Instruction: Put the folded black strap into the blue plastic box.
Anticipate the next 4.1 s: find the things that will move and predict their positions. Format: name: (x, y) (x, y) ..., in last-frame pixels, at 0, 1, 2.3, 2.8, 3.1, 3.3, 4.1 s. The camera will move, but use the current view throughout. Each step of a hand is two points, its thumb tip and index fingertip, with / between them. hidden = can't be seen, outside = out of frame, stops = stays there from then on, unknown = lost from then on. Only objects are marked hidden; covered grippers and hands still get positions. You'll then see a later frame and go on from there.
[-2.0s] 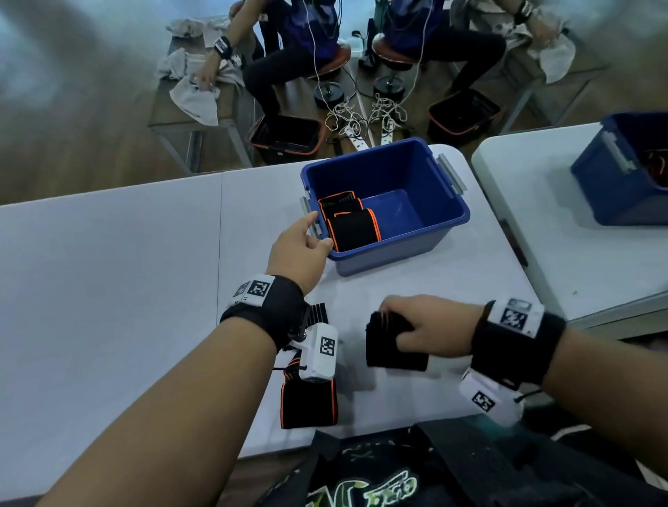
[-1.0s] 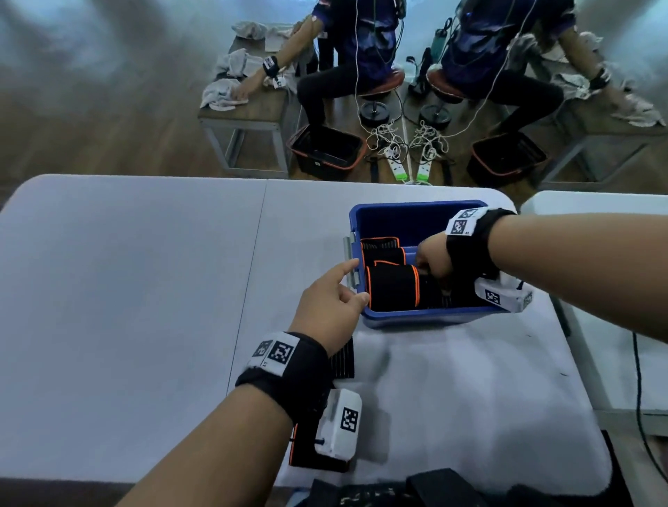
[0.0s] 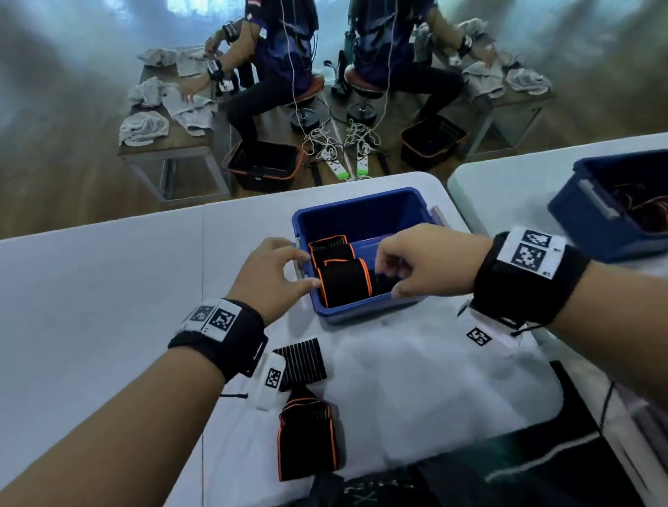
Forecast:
folded black strap with gray stripes: (301, 363) (295, 369) (394, 329) (412, 247) (400, 233) (393, 244) (375, 255)
left hand: (318, 281)/(309, 254) (324, 280)/(302, 232) (324, 278)/(317, 231) (319, 276)/(323, 234) (320, 276)/(315, 229) (321, 275)/(314, 229) (321, 276)/(308, 230)
right hand: (393, 293)/(381, 272) (304, 372)/(298, 342) (410, 340)/(393, 318) (426, 260)/(408, 238) (405, 239)/(396, 225) (410, 249)/(402, 237) (378, 246)/(382, 250)

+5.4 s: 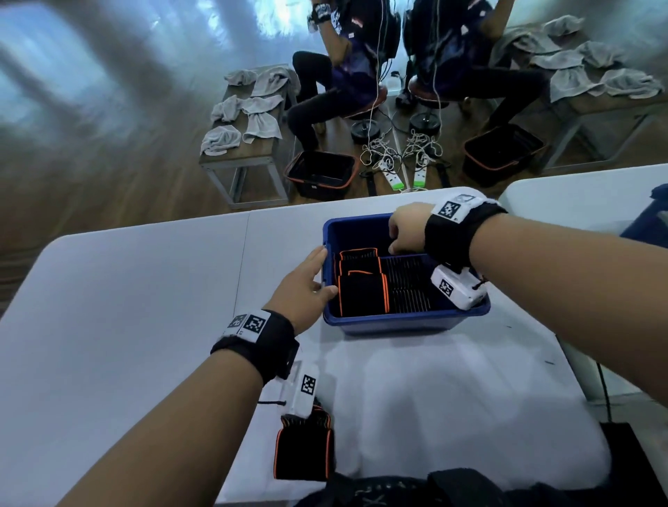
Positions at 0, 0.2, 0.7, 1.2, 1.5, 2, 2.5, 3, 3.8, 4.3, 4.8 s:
folded black strap with orange edges: (304, 447) (304, 447) (304, 447) (299, 443) (294, 431) (320, 399) (420, 283) (415, 292) (415, 300) (415, 301) (417, 309)
right hand: (389, 252)/(402, 244) (397, 263)/(402, 254) (326, 401)/(327, 383) (305, 471)/(302, 413) (303, 454)/(301, 410) (323, 425)/(324, 365) (431, 294)/(424, 274) (434, 292)/(418, 272) (422, 293)/(414, 281) (423, 290)/(413, 284) (406, 286)/(409, 272)

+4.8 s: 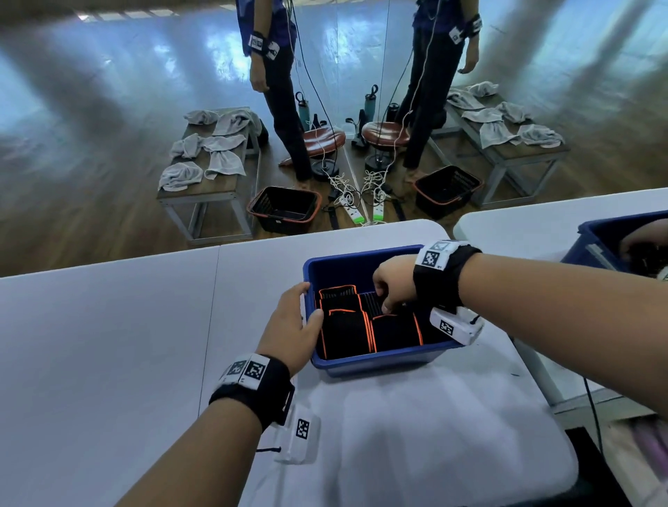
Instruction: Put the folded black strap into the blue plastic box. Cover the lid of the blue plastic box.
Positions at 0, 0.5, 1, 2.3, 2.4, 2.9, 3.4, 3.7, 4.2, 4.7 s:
blue plastic box: (381, 312) (373, 314) (412, 284) hidden hidden hidden hidden hidden hidden (361, 309)
right hand: (384, 311)/(385, 297) (406, 309)/(406, 294) unknown

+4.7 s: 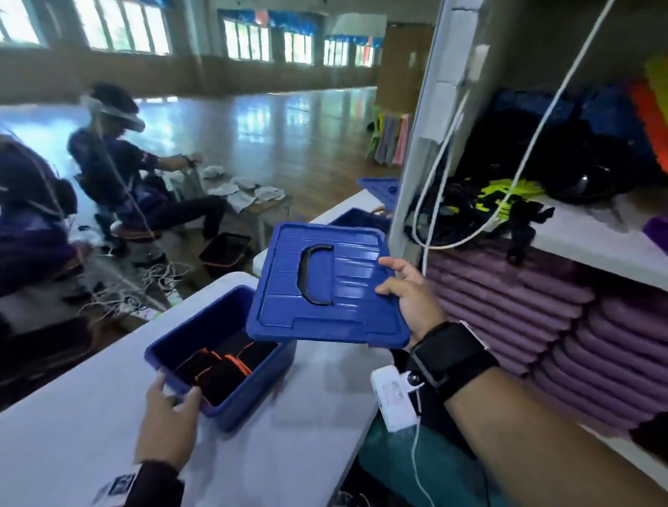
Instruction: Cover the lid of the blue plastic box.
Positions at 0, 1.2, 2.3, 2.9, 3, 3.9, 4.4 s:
blue plastic box: (221, 355) (241, 358) (241, 353) (215, 395) (209, 400) (209, 403) (202, 401)
blue plastic lid with black handle: (328, 283) (250, 344) (231, 331) (203, 377) (197, 383) (199, 387) (193, 385)
left hand: (202, 386)/(172, 366) (204, 388)/(172, 398) (180, 372)/(156, 378) (157, 442)/(103, 457) (138, 450)/(93, 468) (136, 455)/(127, 464) (119, 443)/(107, 455)
right hand: (376, 289)/(377, 266) (286, 360)/(279, 335) (288, 312)/(307, 316) (267, 340)/(262, 318) (257, 341)/(257, 327) (258, 340)/(257, 347) (250, 340)/(260, 346)

